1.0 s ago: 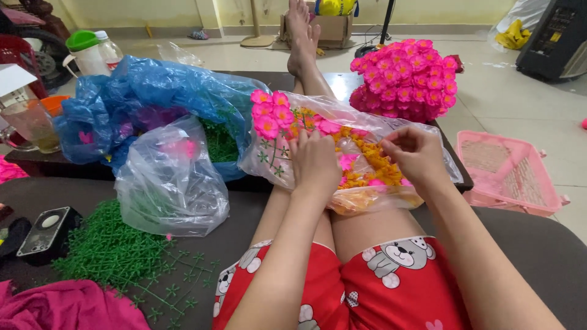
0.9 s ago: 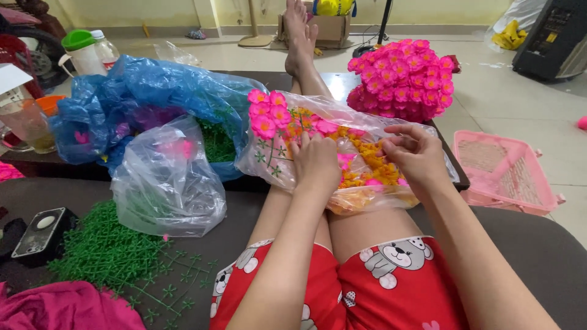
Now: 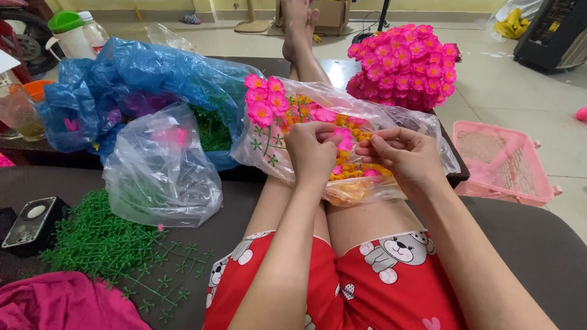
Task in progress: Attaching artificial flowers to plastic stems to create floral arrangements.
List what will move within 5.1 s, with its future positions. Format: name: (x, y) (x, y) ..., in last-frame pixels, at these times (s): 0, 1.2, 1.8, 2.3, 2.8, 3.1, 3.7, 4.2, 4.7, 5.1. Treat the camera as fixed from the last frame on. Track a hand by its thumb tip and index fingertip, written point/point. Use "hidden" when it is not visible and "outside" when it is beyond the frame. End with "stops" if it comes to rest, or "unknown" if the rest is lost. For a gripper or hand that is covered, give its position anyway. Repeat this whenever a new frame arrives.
pink artificial flower blossom: (343, 138) (354, 143) (349, 144) (354, 143) (350, 140) (347, 141) (350, 151) (343, 138) (344, 140) (353, 139)
pink fabric petal piece: hidden hidden hidden hidden hidden hidden (366, 142) (354, 160) stops
left hand: (340, 136)/(336, 128) (350, 143)/(358, 141) (351, 137)/(348, 134) (356, 135)/(353, 141) (352, 142)/(349, 137) (350, 138)/(343, 138) (342, 153)/(343, 151) (342, 132)/(336, 135) (337, 138)/(339, 130) (346, 135)/(347, 129)
right hand: (371, 138)/(371, 134) (359, 146)/(357, 145) (356, 142)/(350, 131) (359, 143)/(359, 133) (355, 147)/(355, 134) (344, 150)/(345, 137) (377, 142)/(377, 141) (366, 150)/(361, 141) (350, 144)/(358, 135) (350, 144)/(362, 135)

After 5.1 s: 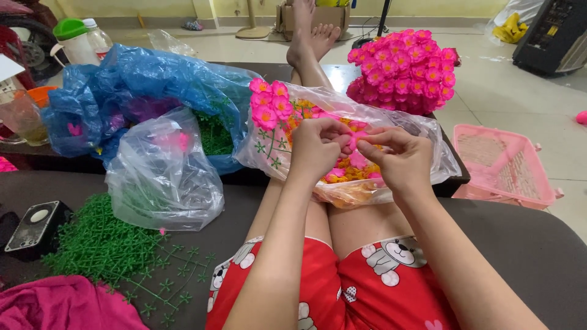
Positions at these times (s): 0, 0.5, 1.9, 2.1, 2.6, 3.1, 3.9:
pink artificial flower blossom: (356, 140) (356, 142) (406, 159) (417, 158) (410, 161) (416, 136) (387, 128)
pink fabric petal piece: hidden hidden hidden hidden hidden (386, 148) (347, 140)
left hand: (349, 136)/(350, 130) (350, 139)/(353, 133) (317, 180)/(321, 162) (318, 172)/(332, 165) (325, 184)/(332, 169) (326, 155)/(329, 147) (341, 139)/(332, 129)
right hand: (353, 145)/(365, 136) (355, 145)/(365, 140) (398, 191)/(403, 154) (404, 197)/(413, 157) (409, 185)/(404, 160) (392, 148)/(415, 133) (364, 142)/(386, 118)

